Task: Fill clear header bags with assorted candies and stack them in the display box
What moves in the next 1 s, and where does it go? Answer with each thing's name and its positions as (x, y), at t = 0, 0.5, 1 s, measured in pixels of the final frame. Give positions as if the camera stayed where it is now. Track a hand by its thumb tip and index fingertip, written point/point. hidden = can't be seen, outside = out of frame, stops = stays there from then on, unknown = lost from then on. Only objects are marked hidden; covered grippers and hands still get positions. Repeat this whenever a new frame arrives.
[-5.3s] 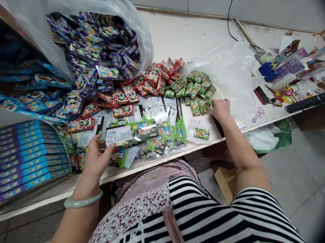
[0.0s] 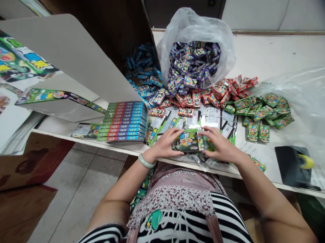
clear header bag with green and black card: (188, 142) (179, 136) (171, 133)
left hand: (182, 154)/(185, 130) (179, 149)/(176, 127) (171, 145)/(165, 124)
right hand: (205, 151)/(199, 136) (196, 123)/(191, 119) (190, 118)/(190, 115)

